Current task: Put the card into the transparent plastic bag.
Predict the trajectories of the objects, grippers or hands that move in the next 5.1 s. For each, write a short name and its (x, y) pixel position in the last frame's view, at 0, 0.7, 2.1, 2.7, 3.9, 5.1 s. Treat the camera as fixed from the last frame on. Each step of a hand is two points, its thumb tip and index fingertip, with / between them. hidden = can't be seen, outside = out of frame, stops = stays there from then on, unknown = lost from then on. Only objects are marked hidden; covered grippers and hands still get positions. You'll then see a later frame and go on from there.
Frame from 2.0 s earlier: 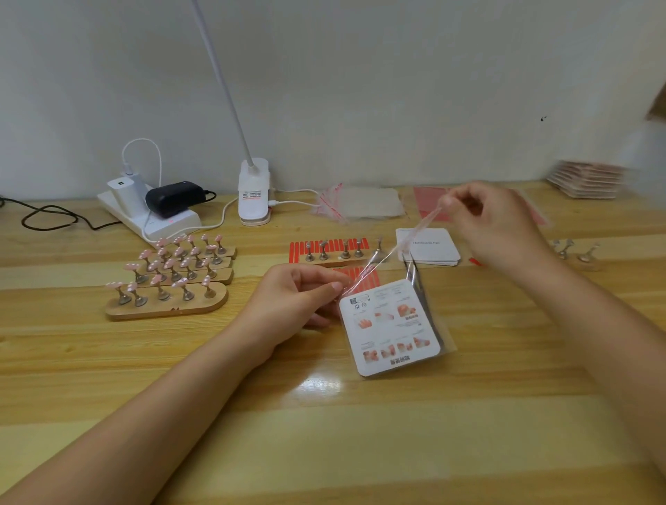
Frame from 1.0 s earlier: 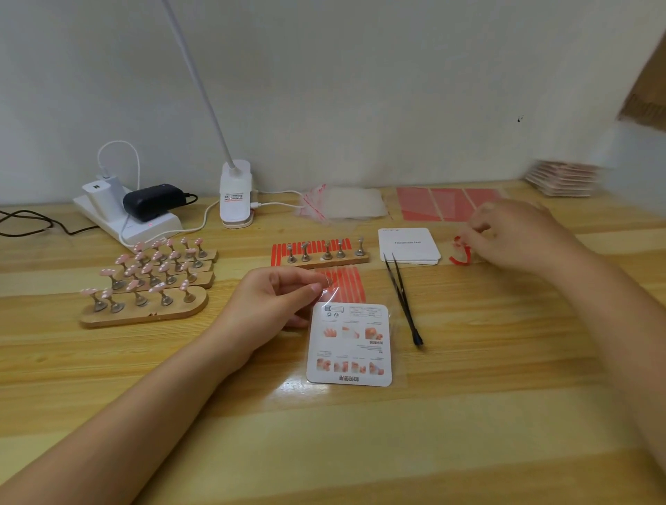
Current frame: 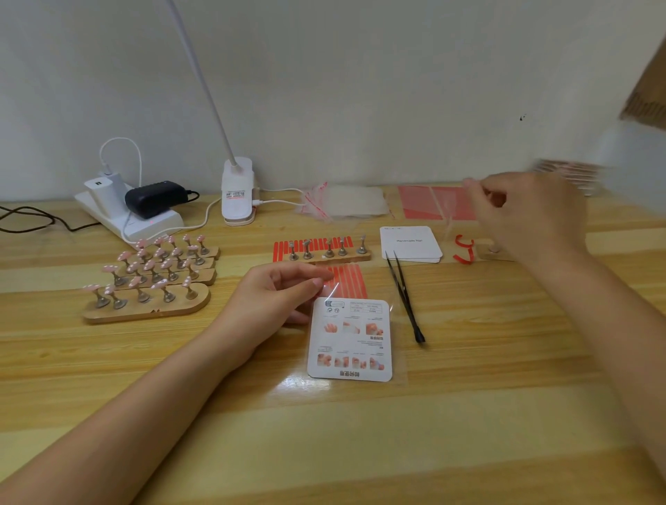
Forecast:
nail card in clear plastic bag: (351, 338) (347, 319) (324, 243) (319, 297) (325, 308) (325, 307)
left hand: (322, 278)/(335, 271) (311, 265)/(325, 259) (307, 252)/(325, 230) (305, 314)/(315, 294) (301, 334)/(312, 330) (305, 311)/(281, 339)
right hand: (472, 174)/(485, 212) (363, 240)/(368, 242) (359, 253)/(379, 223) (341, 308)/(326, 288) (357, 325)/(357, 329) (359, 304)/(377, 331)

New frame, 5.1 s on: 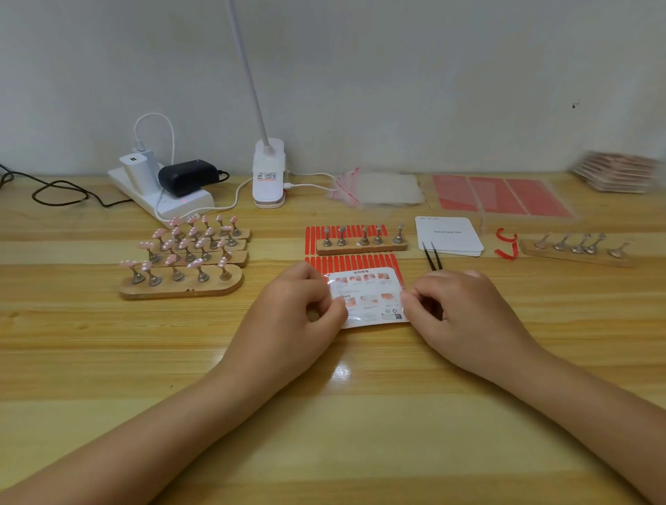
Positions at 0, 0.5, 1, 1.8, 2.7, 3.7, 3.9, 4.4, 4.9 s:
nail card in clear plastic bag: (365, 297) (364, 296) (359, 295) (357, 295) (365, 295) (358, 301) (360, 297) (374, 281) (513, 176)
left hand: (345, 299)/(322, 327) (340, 298)/(321, 323) (339, 300)/(321, 321) (337, 299)/(316, 317) (366, 327)/(393, 278) (330, 337)/(338, 318) (331, 332)/(338, 318) (347, 288)/(333, 289) (442, 244)/(427, 246)
right hand: (400, 295)/(419, 325) (395, 290)/(420, 320) (383, 284)/(415, 313) (378, 293)/(396, 308) (380, 293)/(397, 316) (377, 296)/(389, 308) (362, 331)/(372, 292) (397, 276)/(396, 282) (490, 198)/(505, 183)

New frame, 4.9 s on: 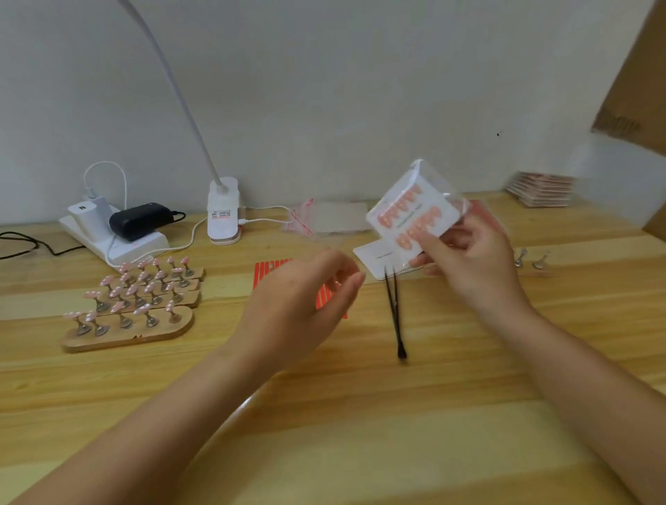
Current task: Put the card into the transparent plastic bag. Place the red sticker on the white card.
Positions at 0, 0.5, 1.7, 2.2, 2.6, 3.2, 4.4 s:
nail card in clear plastic bag: (414, 213) (532, 219) hidden (497, 233) stops
wooden stand with five metal pegs: (307, 277) (307, 277) (307, 277) (290, 274) (298, 274) (403, 237) (564, 270)
wooden stand with five metal pegs: (503, 267) (503, 267) (444, 235) (302, 290) (306, 288) (394, 251) (553, 281)
left hand: (363, 276)/(357, 276) (394, 306)/(402, 299) (285, 283)/(275, 231) (261, 297)/(279, 241) (285, 295)/(282, 235) (308, 287)/(308, 243) (316, 296)/(326, 270)
right hand: (413, 227)/(422, 215) (529, 216)/(548, 201) (430, 246)/(421, 233) (284, 291)/(276, 272) (308, 295)/(292, 255) (393, 265)/(400, 252) (403, 283)/(380, 286)

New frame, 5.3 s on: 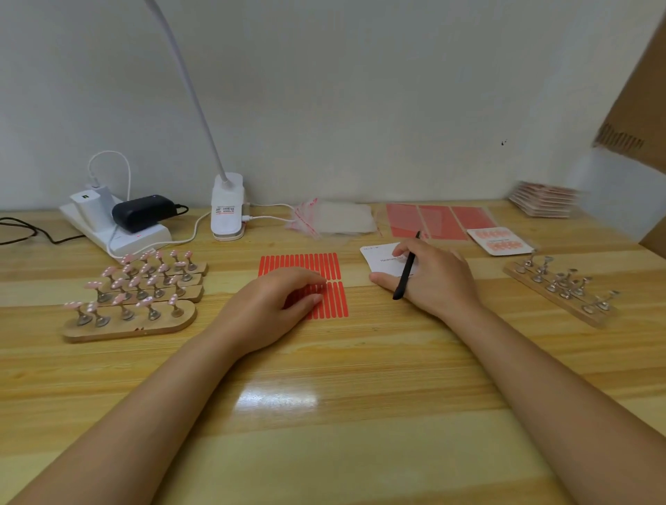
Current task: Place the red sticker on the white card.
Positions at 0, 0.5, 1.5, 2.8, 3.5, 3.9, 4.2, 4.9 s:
black tweezers: (407, 268) (417, 260) (389, 279) (341, 321) (327, 298) (324, 303) (325, 314) (345, 286)
white Handmade Nail card: (387, 259) (391, 257) (321, 307) (298, 356) stops
red sticker strip: hidden hidden hidden (270, 297) (270, 297) (270, 297) (269, 298) (277, 284)
left hand: (320, 294)/(331, 273) (318, 287)/(328, 268) (320, 294)/(328, 282) (251, 301)/(272, 282) (253, 301)/(270, 285) (252, 302)/(271, 287) (253, 304)/(272, 290) (253, 302)/(267, 288)
right hand: (367, 273)/(390, 251) (371, 270)/(395, 242) (340, 270)/(358, 259) (307, 322)/(309, 314) (273, 311)/(276, 307) (275, 314)/(288, 314) (276, 317)/(288, 318) (299, 273)/(307, 273)

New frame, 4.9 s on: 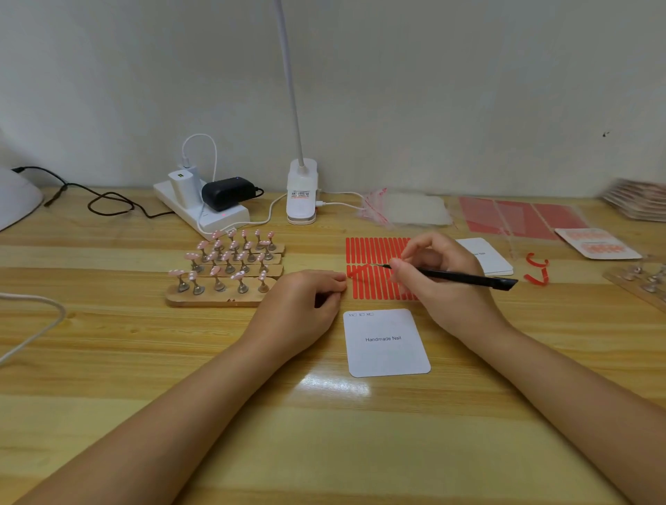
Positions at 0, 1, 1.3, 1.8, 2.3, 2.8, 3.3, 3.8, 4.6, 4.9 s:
black tweezers: (450, 275) (510, 248) (515, 250) (517, 254) (520, 252) (521, 254) (514, 255) (495, 271) (459, 315) (448, 324)
white Handmade Nail card: (385, 342) (398, 349) (443, 385) (420, 366) (383, 304) (403, 319) (411, 322) stops
red sticker strip: (360, 270) (404, 240) (413, 242) (413, 247) (420, 242) (415, 245) (408, 251) (384, 256) (365, 262) (362, 268)
left hand: (336, 285)/(347, 273) (419, 376)/(424, 316) (413, 388)/(461, 387) (432, 388)/(387, 328) (365, 277)/(358, 251) (406, 303)/(407, 285) (394, 318)/(417, 303) (370, 256)/(378, 264) (370, 253)/(366, 269) (363, 260)/(359, 270)
right hand: (388, 259)/(401, 259) (445, 221)/(458, 220) (449, 224)/(462, 222) (449, 226)/(461, 224) (453, 224)/(464, 222) (450, 224)/(461, 222) (445, 228)/(457, 225) (416, 239)/(428, 240) (387, 271)/(389, 268) (380, 278)/(379, 279)

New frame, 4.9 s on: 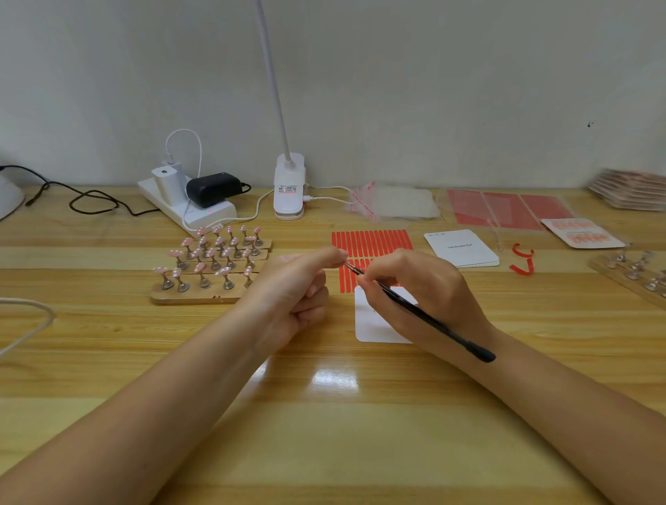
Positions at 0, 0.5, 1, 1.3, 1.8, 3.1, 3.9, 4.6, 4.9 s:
black tweezers: (419, 312) (484, 259) (406, 247) (409, 254) (397, 257) stops
red sticker strip: (348, 261) (340, 245) (348, 250) (353, 253) (354, 252) (369, 257) (380, 287) (382, 301) (381, 301)
left hand: (347, 253)/(344, 263) (334, 231)/(338, 247) (338, 235)/(345, 251) (340, 240)/(350, 252) (339, 241)/(351, 253) (342, 244)/(347, 261) (362, 282)/(349, 294) (363, 293)/(353, 303) (364, 291)/(352, 302)
right hand: (363, 270)/(363, 272) (429, 218)/(428, 245) (424, 244)/(416, 237) (429, 249)/(417, 236) (387, 270)/(381, 263) (389, 250)/(387, 275) (398, 271)/(408, 287) (399, 287)/(408, 302) (397, 287)/(409, 303)

